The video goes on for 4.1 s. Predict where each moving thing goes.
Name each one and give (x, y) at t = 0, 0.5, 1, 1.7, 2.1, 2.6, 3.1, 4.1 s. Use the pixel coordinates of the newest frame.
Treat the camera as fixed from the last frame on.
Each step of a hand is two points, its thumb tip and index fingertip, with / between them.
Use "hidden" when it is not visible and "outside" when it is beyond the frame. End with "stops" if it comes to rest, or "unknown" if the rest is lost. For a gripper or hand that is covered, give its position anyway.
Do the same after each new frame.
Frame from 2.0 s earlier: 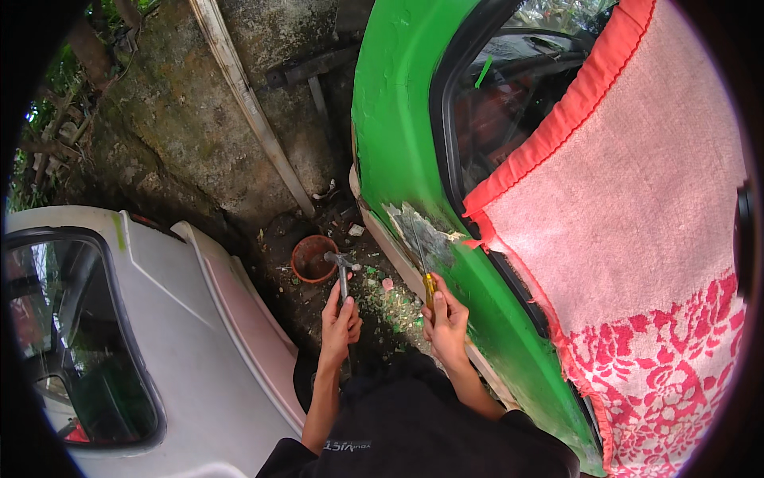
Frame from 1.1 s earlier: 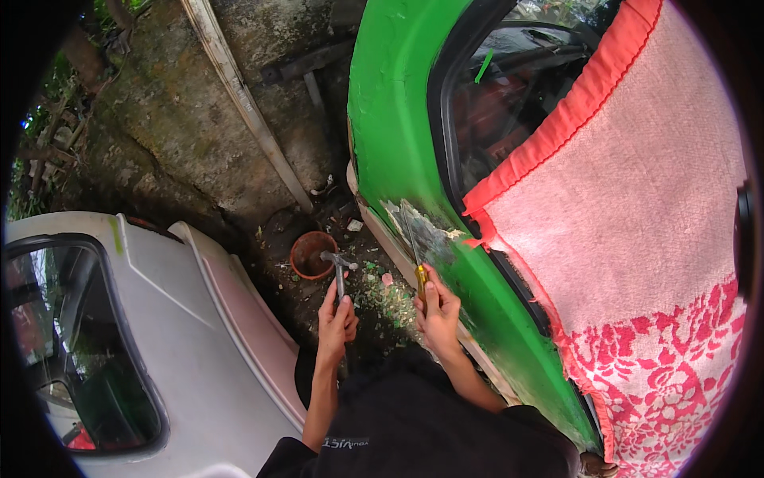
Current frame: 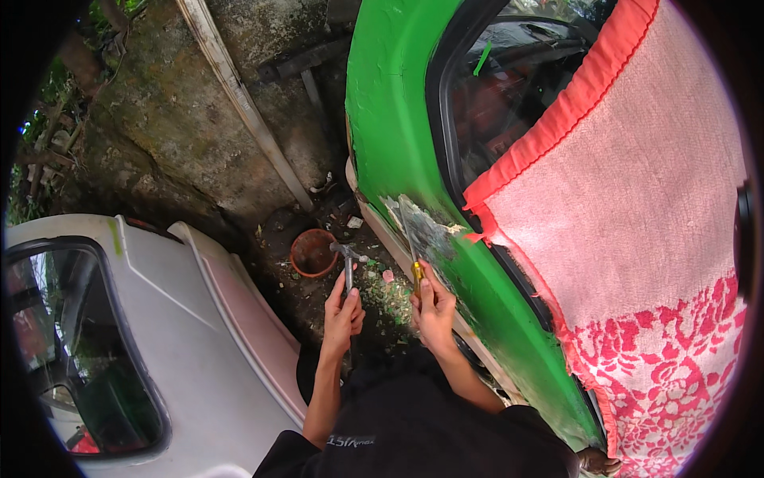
metal claw hammer: (349, 274) (346, 279) (343, 280) (349, 284) (350, 286) (343, 291) (336, 287) (350, 288)
yellow-handled screwdriver: (414, 256) (422, 259) (423, 266) (422, 263) (416, 262) (421, 265) (409, 255) (400, 235)
left hand: (357, 291)/(354, 267) (354, 297)/(349, 274) (352, 299)/(345, 276) (358, 306)/(346, 283) (357, 308)/(348, 283) (352, 310)/(343, 286) (345, 306)/(336, 284) (360, 308)/(351, 285)
right hand: (424, 280)/(420, 261) (436, 282)/(430, 265) (434, 289)/(430, 273) (434, 284)/(430, 268) (430, 285)/(423, 271) (429, 284)/(426, 270) (418, 279)/(413, 265) (412, 255)/(406, 243)

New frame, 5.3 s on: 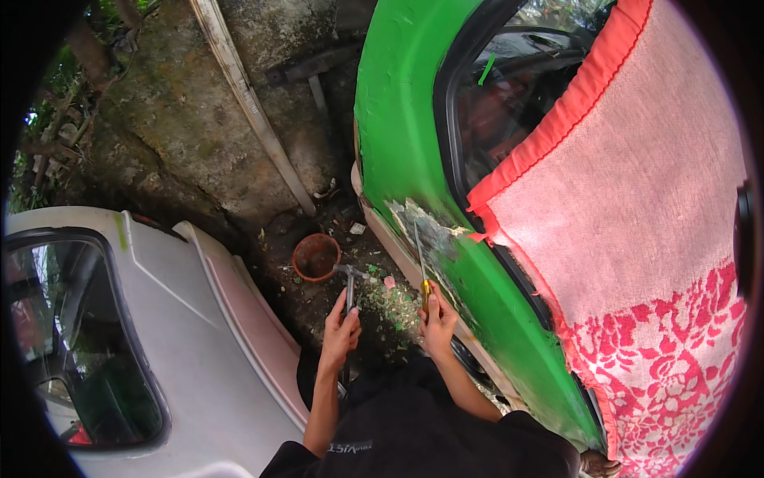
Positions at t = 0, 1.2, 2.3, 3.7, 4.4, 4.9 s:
yellow-handled screwdriver: (424, 272) (406, 269) (399, 252) (402, 251) (401, 250) (406, 266)
right hand: (431, 289)/(428, 275) (389, 278)/(392, 290) (385, 266)/(385, 283) (391, 264)/(392, 280) (389, 264)/(389, 281) (393, 272)/(395, 289)

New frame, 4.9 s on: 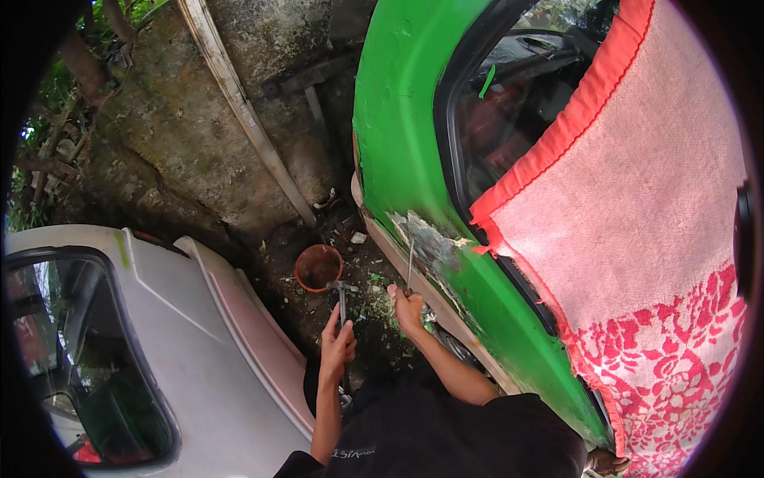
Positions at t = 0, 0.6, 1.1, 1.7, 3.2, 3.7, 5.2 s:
yellow-handled screwdriver: (408, 277) (405, 275) (402, 263) (402, 252) (407, 270) stops
right hand: (396, 284)/(398, 300) (394, 280)/(392, 295) (390, 275)/(392, 291) (390, 266)/(390, 283) (395, 281)/(394, 296) stops

